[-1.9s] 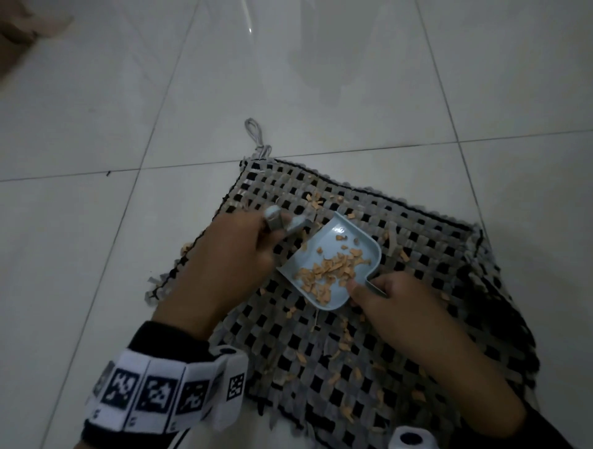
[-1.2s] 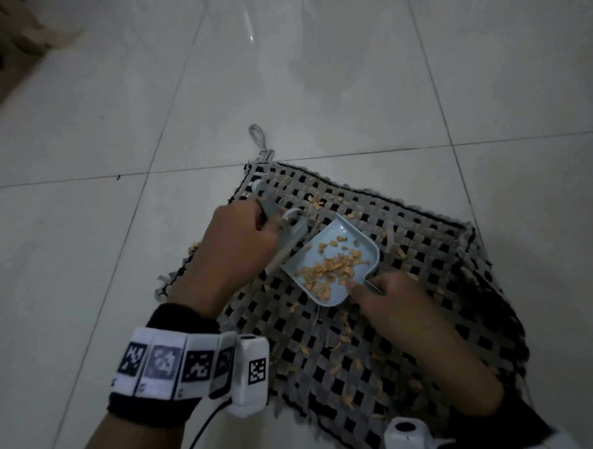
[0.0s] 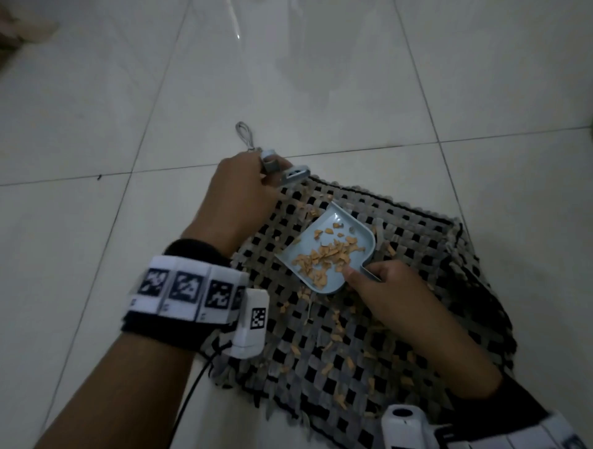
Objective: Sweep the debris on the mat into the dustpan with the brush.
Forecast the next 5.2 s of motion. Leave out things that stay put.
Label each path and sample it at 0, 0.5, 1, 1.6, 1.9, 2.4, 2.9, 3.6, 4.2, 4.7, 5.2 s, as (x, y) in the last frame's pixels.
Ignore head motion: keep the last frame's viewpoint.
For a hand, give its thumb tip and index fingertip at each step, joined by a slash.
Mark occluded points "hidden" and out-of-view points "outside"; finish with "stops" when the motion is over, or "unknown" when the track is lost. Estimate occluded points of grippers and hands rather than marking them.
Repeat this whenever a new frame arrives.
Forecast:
small light blue hand brush: (285, 172) (296, 217) (320, 237) (326, 279) (329, 256) (356, 286) (366, 285) (221, 267) (263, 286) (269, 305) (224, 268)
small light blue dustpan: (329, 249) (334, 263) (346, 278) (353, 287) (354, 286) (371, 288) (374, 290) (322, 318) (329, 323) stops
left hand: (271, 175)/(293, 167) (290, 209)/(298, 213) (318, 241)/(318, 248) (322, 268)/(337, 263) (330, 254)/(331, 254) (361, 281)/(345, 299) (370, 282)/(355, 307) (213, 252)/(222, 256) (271, 290)/(271, 324) (272, 307)/(272, 337) (222, 262)/(226, 281)
right hand: (343, 263)/(357, 297) (350, 283)/(359, 315) (354, 297)/(382, 333) (365, 308)/(367, 335) (370, 309)/(368, 337) (370, 307)/(386, 332) (370, 308)/(378, 338) (351, 329)/(357, 354) (359, 338)/(370, 359) (358, 340)/(373, 368) (358, 340)/(371, 367)

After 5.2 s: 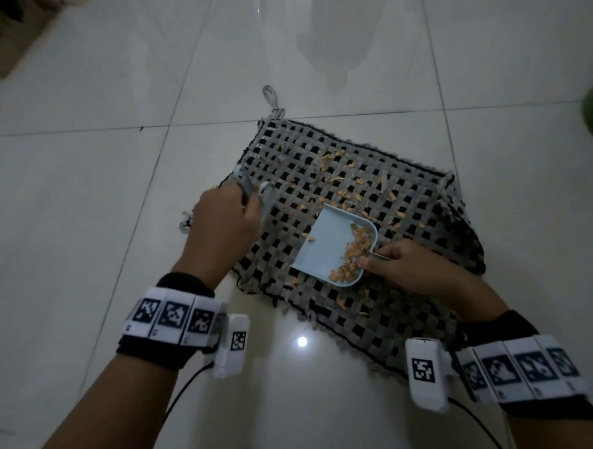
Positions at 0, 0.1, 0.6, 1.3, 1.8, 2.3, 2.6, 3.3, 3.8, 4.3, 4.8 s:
small light blue hand brush: (257, 192) (248, 173) (335, 228) (306, 167) (329, 135) (322, 125) (315, 133) (337, 151) (329, 167) (348, 183) (362, 191)
small light blue dustpan: (336, 245) (336, 245) (352, 244) (356, 227) (342, 200) (343, 201) (344, 202) (348, 209) (352, 213) (369, 214) (375, 217)
left hand: (257, 184)/(257, 204) (243, 168)/(248, 181) (344, 245)/(337, 227) (304, 157)/(308, 170) (317, 133)/(331, 134) (299, 125)/(321, 121) (294, 130)/(318, 125) (315, 147)/(338, 142) (308, 163)/(330, 161) (348, 190)/(350, 177) (367, 190)/(363, 200)
right hand: (359, 255)/(367, 279) (359, 256)/(368, 278) (358, 256)/(363, 276) (375, 241)/(378, 266) (352, 216)/(366, 246) (352, 217)/(367, 246) (350, 219)/(366, 249) (357, 227)/(368, 256) (362, 230)/(371, 259) (372, 227)/(384, 257) (377, 228)/(381, 254)

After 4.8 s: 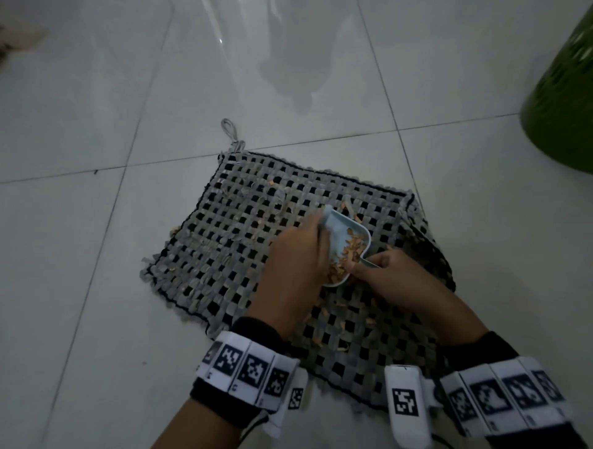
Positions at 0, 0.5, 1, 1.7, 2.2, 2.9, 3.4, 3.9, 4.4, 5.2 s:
small light blue hand brush: (323, 222) (317, 220) (308, 210) (260, 182) (263, 195) (264, 187) (259, 190) (271, 196) (275, 206) (273, 197)
small light blue dustpan: (341, 245) (335, 248) (335, 247) (304, 239) (304, 240) (307, 242) (307, 245) (308, 246) (313, 248) (314, 251)
left hand: (328, 222)/(326, 230) (318, 223)/(320, 228) (313, 213)/(319, 218) (245, 181)/(262, 176) (248, 186)/(261, 185) (253, 183)/(260, 179) (247, 192)/(254, 188) (256, 196)/(263, 198) (268, 210)/(275, 206) (267, 190)/(267, 204)
right hand: (344, 257)/(352, 283) (345, 259)/(354, 285) (347, 259)/(354, 284) (321, 248)/(326, 275) (320, 252)/(332, 278) (321, 257)/(340, 285) (320, 262)/(340, 289) (321, 263)/(342, 289) (322, 264)/(341, 289) (330, 264)/(340, 287)

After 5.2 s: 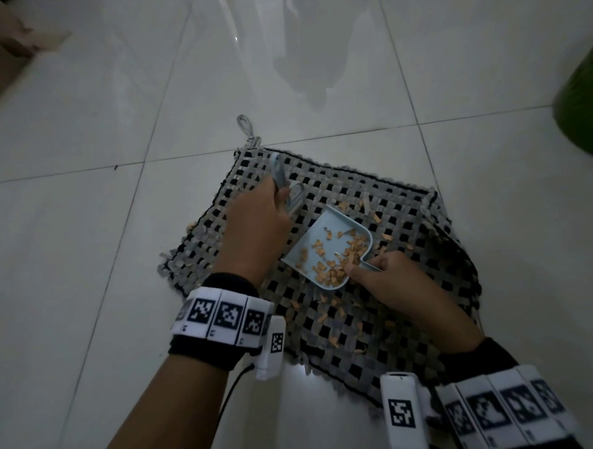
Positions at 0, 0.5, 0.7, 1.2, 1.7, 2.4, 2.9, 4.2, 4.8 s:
small light blue hand brush: (289, 192) (290, 195) (272, 194) (276, 188) (278, 180) (289, 192) (304, 204) (330, 172) (346, 184)
small light blue dustpan: (330, 248) (330, 247) (330, 248) (329, 247) (329, 247) (330, 248) (332, 248) (353, 259) (365, 264)
left hand: (283, 184)/(283, 199) (282, 184)/(283, 196) (265, 187)/(263, 202) (270, 181)/(269, 195) (269, 170)/(270, 183) (286, 183)/(279, 204) (298, 205)/(297, 216) (321, 170)/(330, 163) (330, 181)/(346, 175)
right hand: (346, 261)/(356, 285) (344, 261)/(356, 284) (344, 262)/(355, 282) (346, 261)/(359, 285) (346, 261)/(357, 284) (346, 262)/(355, 284) (344, 261)/(356, 282) (364, 279)/(361, 307) (377, 287)/(372, 318)

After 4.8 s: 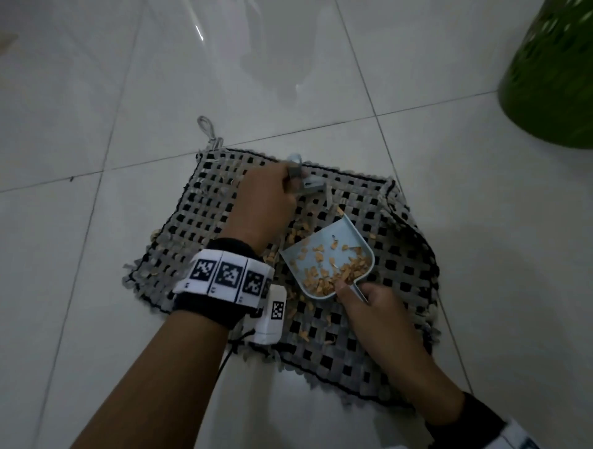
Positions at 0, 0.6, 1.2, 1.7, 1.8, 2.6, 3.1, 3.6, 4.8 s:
small light blue hand brush: (305, 181) (326, 197) (314, 201) (311, 251) (304, 250) (340, 274) (329, 272) (290, 236) (318, 251)
small light blue dustpan: (329, 258) (332, 266) (334, 281) (353, 291) (350, 293) (361, 292) (359, 296) (353, 298) (360, 295)
left hand: (289, 179)/(305, 172) (310, 193)/(332, 193) (304, 204)/(316, 193) (310, 259)/(306, 263) (303, 258)/(301, 263) (349, 285)/(347, 284) (333, 280)/(330, 262) (278, 241)/(290, 225) (319, 263)/(320, 259)
right hand: (341, 279)/(339, 310) (338, 293)/(334, 323) (346, 307)/(346, 335) (369, 309)/(376, 332) (371, 313)/(381, 338) (372, 312)/(398, 341) (373, 313)/(392, 340) (374, 317)/(388, 340) (379, 310)/(388, 327)

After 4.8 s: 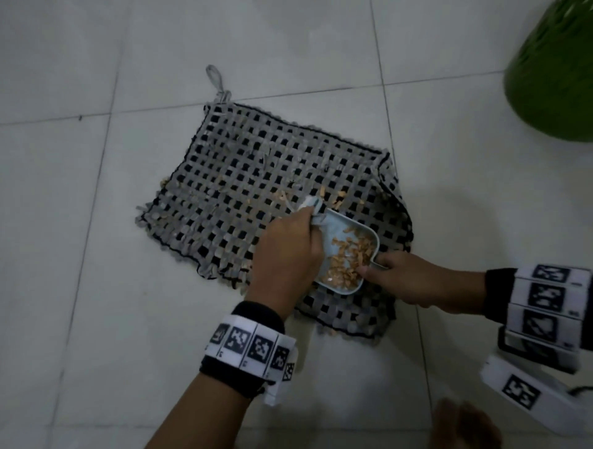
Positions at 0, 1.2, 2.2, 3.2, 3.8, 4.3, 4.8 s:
small light blue hand brush: (312, 210) (308, 201) (326, 198) (330, 199) (293, 216) (311, 222) (309, 218)
small light blue dustpan: (344, 251) (348, 265) (357, 270) (357, 271) (358, 270) (356, 262) (360, 266)
left hand: (312, 221)/(314, 217) (292, 194)/(315, 197) (313, 186)/(336, 194) (322, 183)/(342, 194) (279, 208)/(304, 213) (309, 234)/(310, 222) (310, 225)/(302, 255)
right hand: (358, 264)/(364, 279) (364, 279)/(370, 301) (376, 283)/(377, 298) (375, 286)/(386, 308) (377, 283)/(386, 306) (372, 275)/(393, 301) (379, 280)/(392, 302)

